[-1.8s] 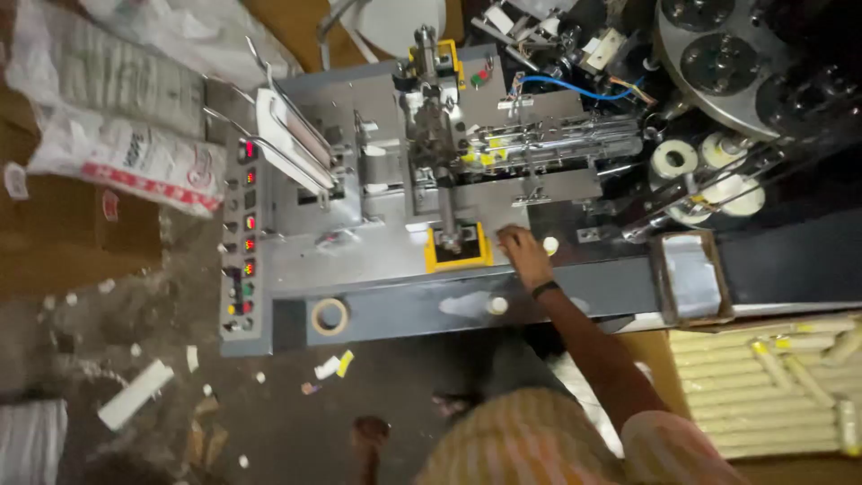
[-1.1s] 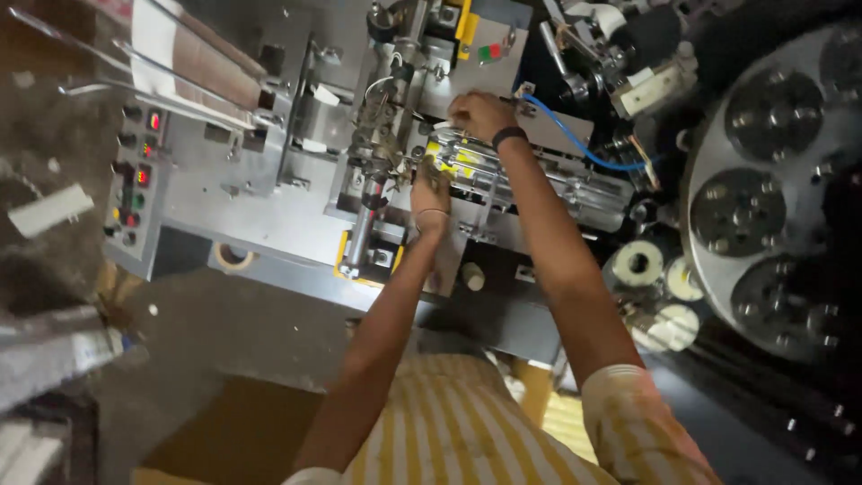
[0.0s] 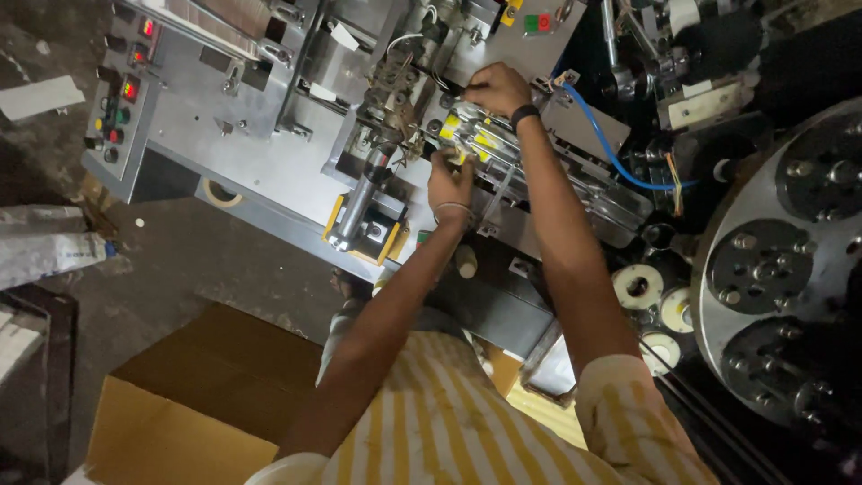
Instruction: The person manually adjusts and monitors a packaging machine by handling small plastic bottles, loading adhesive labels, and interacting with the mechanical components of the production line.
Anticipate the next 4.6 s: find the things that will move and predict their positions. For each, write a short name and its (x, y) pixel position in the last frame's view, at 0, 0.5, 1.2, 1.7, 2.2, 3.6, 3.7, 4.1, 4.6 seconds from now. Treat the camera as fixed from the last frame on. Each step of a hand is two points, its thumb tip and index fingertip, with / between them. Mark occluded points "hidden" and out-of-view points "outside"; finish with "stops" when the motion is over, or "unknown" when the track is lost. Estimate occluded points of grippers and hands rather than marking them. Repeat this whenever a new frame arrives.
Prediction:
crumpled yellow and white paper scrap: (457, 159) hidden hidden (454, 167) (455, 183) (438, 222) (446, 225) (447, 229) (462, 182)
white paper scrap: (466, 104) (470, 101) (473, 96) (515, 26) (458, 143) hidden hidden hidden hidden
torn yellow and white paper scrap: (481, 139) (481, 139) (481, 139) (481, 139) (481, 139) (481, 139) (481, 139) (465, 94) (486, 86)
left hand: (471, 156)/(454, 153) (469, 146)/(454, 143) (470, 149)/(449, 145) (451, 164)/(434, 164) (435, 169)/(449, 173) (449, 223)/(445, 230) (453, 222)/(446, 228) (455, 223)/(450, 228) (463, 165)/(460, 150)
right hand: (464, 97)/(472, 96) (466, 92)/(474, 98) (467, 86)/(479, 89) (525, 11)/(524, 8) (470, 129)/(466, 128) (485, 102)/(477, 97) (486, 99)/(478, 92) (476, 90)/(472, 77) (481, 99)/(473, 86)

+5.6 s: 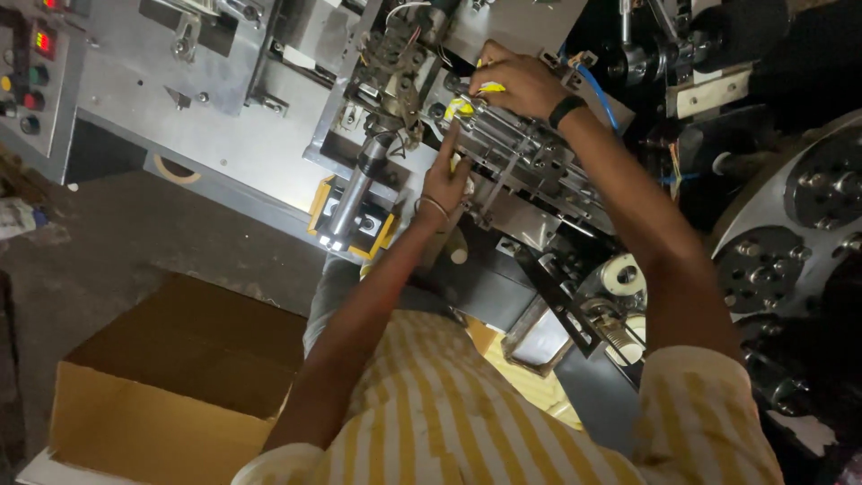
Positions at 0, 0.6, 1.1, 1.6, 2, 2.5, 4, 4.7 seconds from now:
crumpled yellow and white paper scrap: (467, 187) (456, 183) (453, 183) hidden hidden hidden (434, 151) (428, 167)
torn yellow and white paper scrap: (490, 88) (486, 86) (483, 88) (482, 82) (483, 82) (520, 18) (488, 90) (482, 82)
left hand: (466, 162)/(451, 119) (464, 158)/(458, 125) (455, 156)/(458, 131) (458, 169)/(445, 122) (451, 164)/(431, 124) (452, 163)/(430, 136) (449, 140)/(431, 139) (442, 158)/(430, 151)
right hand: (485, 102)/(475, 93) (482, 102)/(467, 88) (476, 103)/(470, 96) (469, 96)/(469, 84) (469, 95)/(471, 81) (496, 32)/(497, 17) (474, 111)/(463, 103) (470, 109)/(460, 97)

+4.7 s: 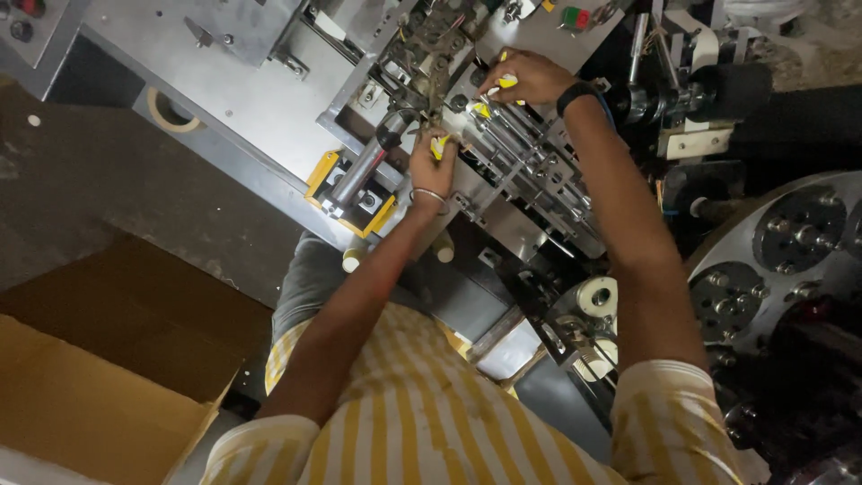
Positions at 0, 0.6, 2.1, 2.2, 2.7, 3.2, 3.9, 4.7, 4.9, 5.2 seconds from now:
crumpled yellow and white paper scrap: (439, 145) (438, 158) (432, 172) (428, 177) (436, 185) (445, 194) (416, 204) (445, 171) (448, 164) (441, 168)
torn yellow and white paper scrap: (506, 82) (509, 57) (520, 58) (522, 59) (512, 167) hidden hidden hidden hidden hidden
white paper blank with yellow print: (477, 110) (458, 135) (465, 173) (456, 183) (461, 188) hidden hidden hidden hidden hidden
left hand: (455, 140)/(445, 131) (456, 153)/(435, 132) (457, 165)/(443, 165) (452, 172)/(439, 167) (444, 182)/(452, 158) (458, 201)/(448, 193) (424, 202)/(416, 185) (457, 167)/(435, 164) (464, 163)/(438, 159) (459, 167)/(433, 164)
right hand: (490, 102)/(483, 90) (495, 70)/(494, 57) (508, 57)/(516, 46) (509, 56)/(518, 47) (542, 147)/(509, 142) (549, 170)/(525, 122) (581, 69)/(567, 53) (565, 83)/(547, 76) (560, 81)/(547, 75) (559, 74)/(552, 71)

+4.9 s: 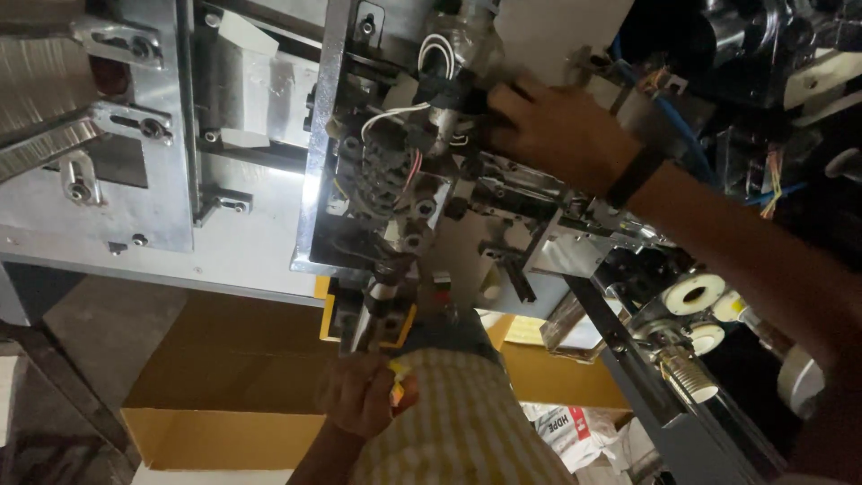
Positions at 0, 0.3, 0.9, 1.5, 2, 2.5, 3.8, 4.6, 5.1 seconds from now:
crumpled yellow and white paper scrap: (397, 385) (393, 384) (398, 383) (390, 381) (389, 382) (394, 388) (379, 385) (381, 380) (394, 376)
left hand: (415, 383)/(386, 370) (413, 379)/(384, 370) (411, 373)/(384, 371) (411, 378)/(380, 371) (408, 379)/(379, 373) (409, 380)/(384, 374) (397, 366)/(379, 357) (399, 366)/(378, 360) (409, 366)/(387, 362)
right hand: (513, 140)/(491, 134) (508, 130)/(497, 125) (563, 122)/(504, 103) (504, 132)/(514, 138) (514, 139)/(519, 135) (508, 129)/(515, 121) (493, 131)/(506, 129) (478, 130)/(481, 105) (475, 116)/(472, 100)

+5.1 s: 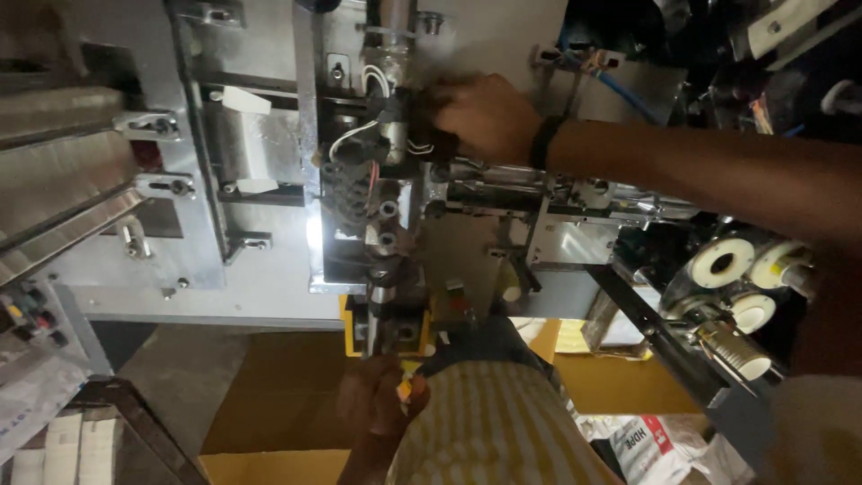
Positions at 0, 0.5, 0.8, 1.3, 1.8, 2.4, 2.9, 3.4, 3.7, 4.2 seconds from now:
crumpled yellow and white paper scrap: (405, 384) (409, 376) (411, 373) (419, 363) (437, 333) (425, 336) stops
left hand: (418, 372)/(398, 371) (421, 361)/(400, 353) (422, 364)/(402, 358) (434, 350)/(412, 353) (446, 327)/(424, 317) (432, 322)/(417, 335) (434, 320)/(419, 324) (440, 322)/(424, 327) (441, 322)/(425, 328) (439, 321)/(421, 336)
right hand: (444, 139)/(440, 126) (451, 135)/(434, 112) (447, 131)/(433, 109) (444, 54)/(453, 45) (469, 330)/(453, 322) (427, 127)/(418, 110) (446, 139)/(444, 127) (441, 140)/(435, 121) (437, 132)/(419, 105) (438, 136)/(423, 115)

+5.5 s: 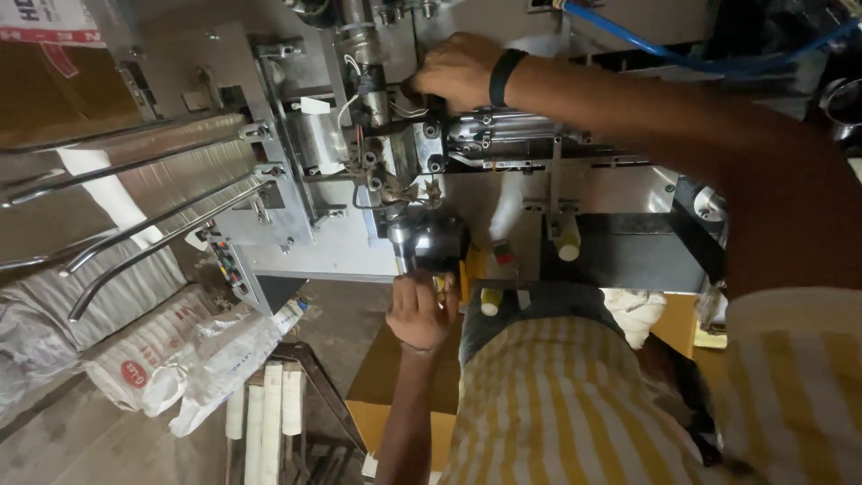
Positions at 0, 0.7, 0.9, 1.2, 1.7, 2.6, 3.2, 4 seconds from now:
crumpled yellow and white paper scrap: (439, 288) (439, 286) (437, 286) (438, 286) (435, 286) (433, 286) (435, 294) (410, 340)
left hand: (445, 274)/(429, 275) (445, 273)/(429, 285) (444, 272)/(428, 281) (443, 271)/(428, 283) (442, 271)/(426, 283) (439, 271)/(424, 281) (441, 274)/(426, 289) (422, 331)/(411, 330)
right hand: (452, 104)/(435, 90) (456, 100)/(415, 69) (444, 94)/(410, 71) (451, 107)/(413, 53) (450, 109)/(406, 52) (442, 109)/(422, 78) (437, 106)/(430, 90) (474, 295)/(472, 275)

